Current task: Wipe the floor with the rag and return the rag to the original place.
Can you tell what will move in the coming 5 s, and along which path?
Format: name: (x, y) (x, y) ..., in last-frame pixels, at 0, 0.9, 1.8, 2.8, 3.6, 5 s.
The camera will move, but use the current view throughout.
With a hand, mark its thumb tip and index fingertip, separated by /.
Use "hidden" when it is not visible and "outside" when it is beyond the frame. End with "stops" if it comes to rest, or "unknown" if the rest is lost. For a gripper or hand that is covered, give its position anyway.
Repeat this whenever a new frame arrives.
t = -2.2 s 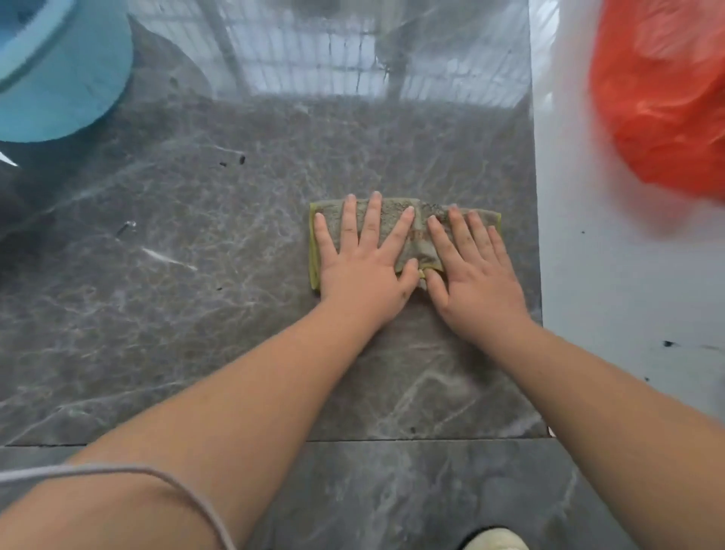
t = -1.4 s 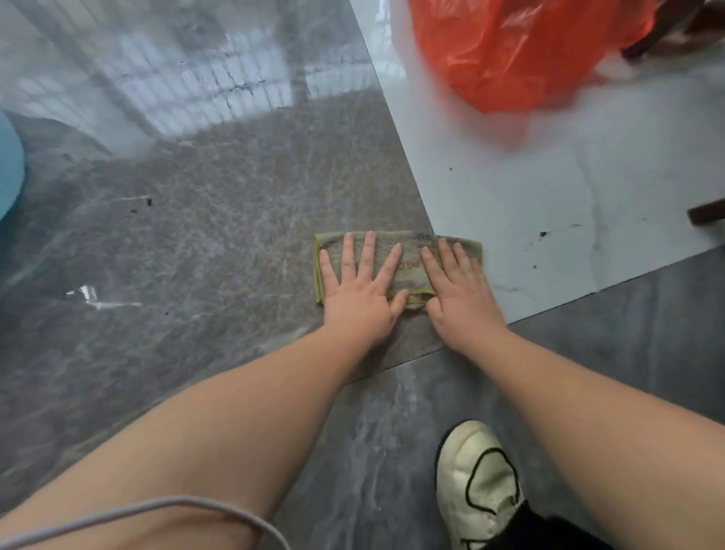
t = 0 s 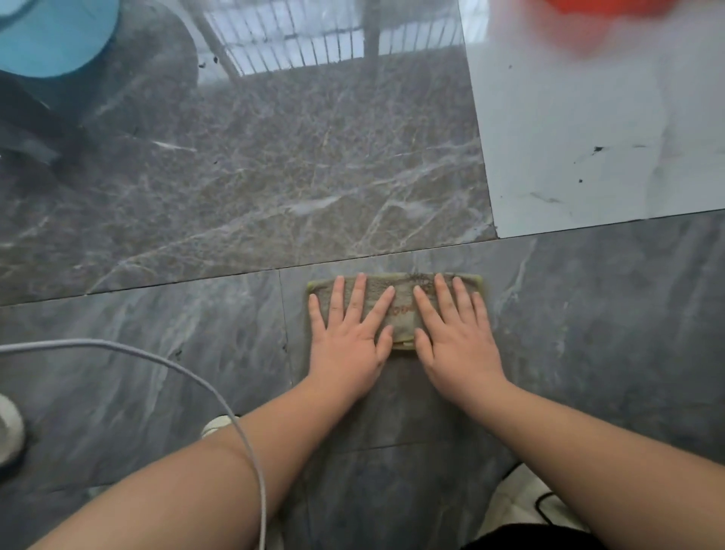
gray-green rag with yellow trim: (400, 311) (401, 287) (390, 289) (399, 282) (432, 277) hidden
left hand: (391, 327)/(388, 284) (348, 294)/(353, 256) (325, 271)/(317, 260) (393, 284)/(397, 266) (411, 243)/(414, 204) unknown
right hand: (418, 331)/(422, 288) (458, 291)/(450, 259) (461, 281)/(471, 274) (404, 285)/(406, 269) (457, 281)/(424, 242) unknown

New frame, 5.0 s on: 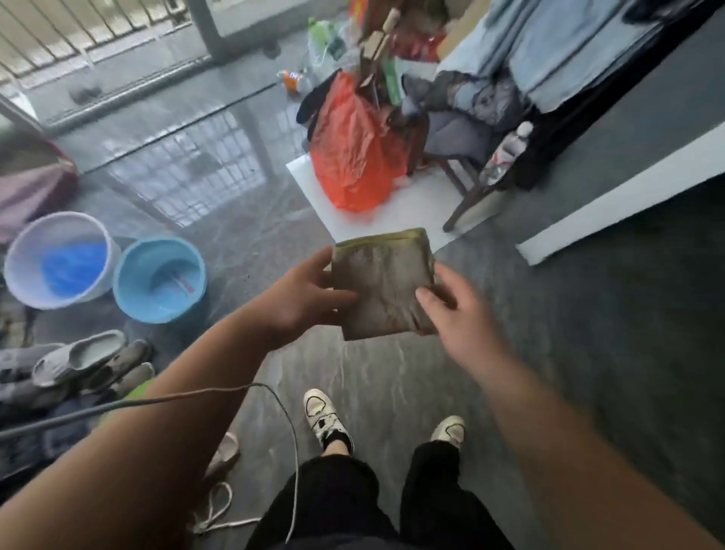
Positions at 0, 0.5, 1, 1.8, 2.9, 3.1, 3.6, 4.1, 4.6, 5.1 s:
gray-green rag with yellow trim: (383, 284) outside outside outside outside outside outside outside outside outside
left hand: (353, 298)/(363, 261) outside outside outside outside outside outside outside outside outside
right hand: (416, 287)/(417, 265) outside outside outside outside outside outside outside outside outside

